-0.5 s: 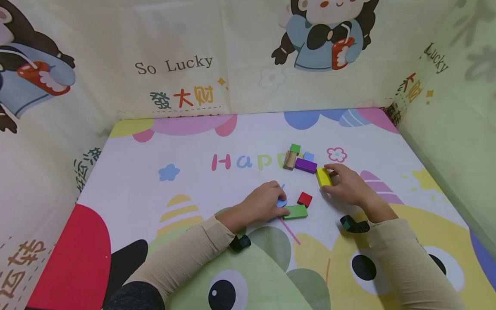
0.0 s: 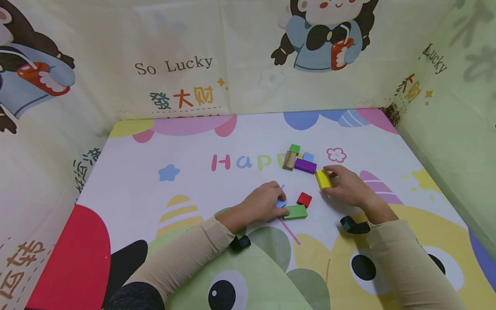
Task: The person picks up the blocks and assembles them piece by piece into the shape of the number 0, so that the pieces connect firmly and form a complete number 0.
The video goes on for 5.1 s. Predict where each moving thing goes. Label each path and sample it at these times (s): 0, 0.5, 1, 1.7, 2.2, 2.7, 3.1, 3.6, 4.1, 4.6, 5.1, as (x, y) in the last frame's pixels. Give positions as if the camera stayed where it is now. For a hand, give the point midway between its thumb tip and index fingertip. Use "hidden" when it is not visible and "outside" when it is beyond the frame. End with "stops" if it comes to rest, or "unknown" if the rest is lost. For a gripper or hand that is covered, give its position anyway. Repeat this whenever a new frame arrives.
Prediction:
yellow rectangular block: (323, 179) (321, 181) (318, 179) (312, 175) (308, 173) (304, 171) (303, 172) (303, 173) (304, 175) (304, 177) (303, 179)
purple rectangular block: (305, 165) (305, 165) (305, 164) (300, 161) (298, 159) (293, 159) stops
natural wood block: (290, 160) (290, 160) (290, 160) (284, 160) (282, 159) (278, 159) stops
right hand: (324, 180) (322, 182) (318, 180) (312, 176) (309, 173) (305, 173) (303, 172) (305, 173) (307, 175) (308, 177) (308, 179)

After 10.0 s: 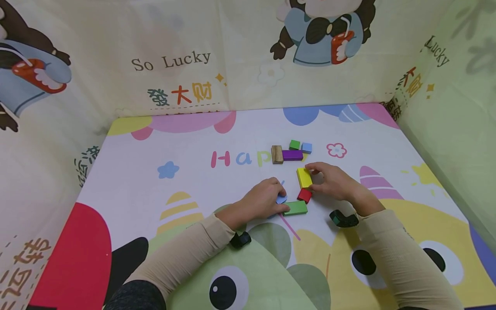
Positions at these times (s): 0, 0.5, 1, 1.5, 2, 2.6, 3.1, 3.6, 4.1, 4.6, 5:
right hand: (308, 178) (310, 171) (312, 156) (312, 149) (309, 146) (307, 144) (308, 144) (311, 148) (312, 153) (309, 153) (305, 154)

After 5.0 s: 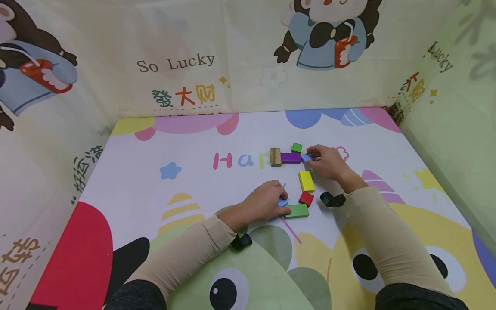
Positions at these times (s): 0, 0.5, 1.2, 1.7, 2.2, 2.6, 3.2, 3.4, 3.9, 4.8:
purple rectangular block: (291, 158) (284, 159) (277, 159) stops
natural wood block: (275, 157) (269, 157) (263, 156) stops
light blue square block: (306, 158) (300, 160) (293, 160) (293, 161) (295, 163) stops
right hand: (308, 157) (301, 158) (294, 159) (294, 160) (297, 162) stops

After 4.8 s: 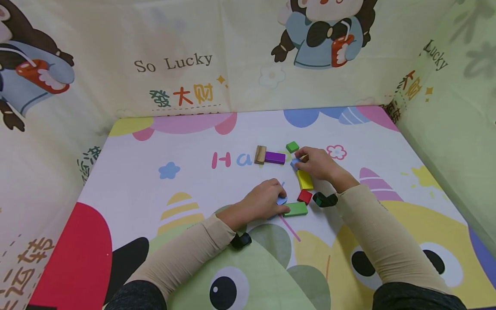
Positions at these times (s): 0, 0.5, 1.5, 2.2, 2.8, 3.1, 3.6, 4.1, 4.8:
right hand: (296, 162) (296, 162) (296, 162) (296, 162) (296, 162) (297, 161) (301, 164) (302, 168) (303, 178)

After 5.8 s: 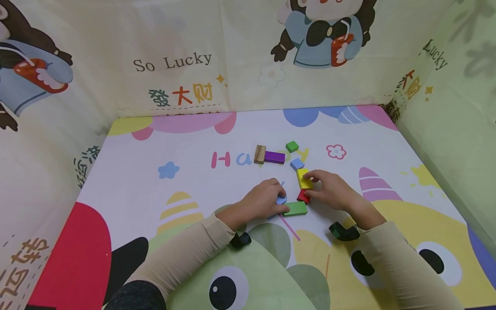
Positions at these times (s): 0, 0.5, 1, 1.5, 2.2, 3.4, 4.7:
left hand: (287, 206) (287, 206) (287, 206) (282, 191) (262, 159) (261, 153) (258, 159)

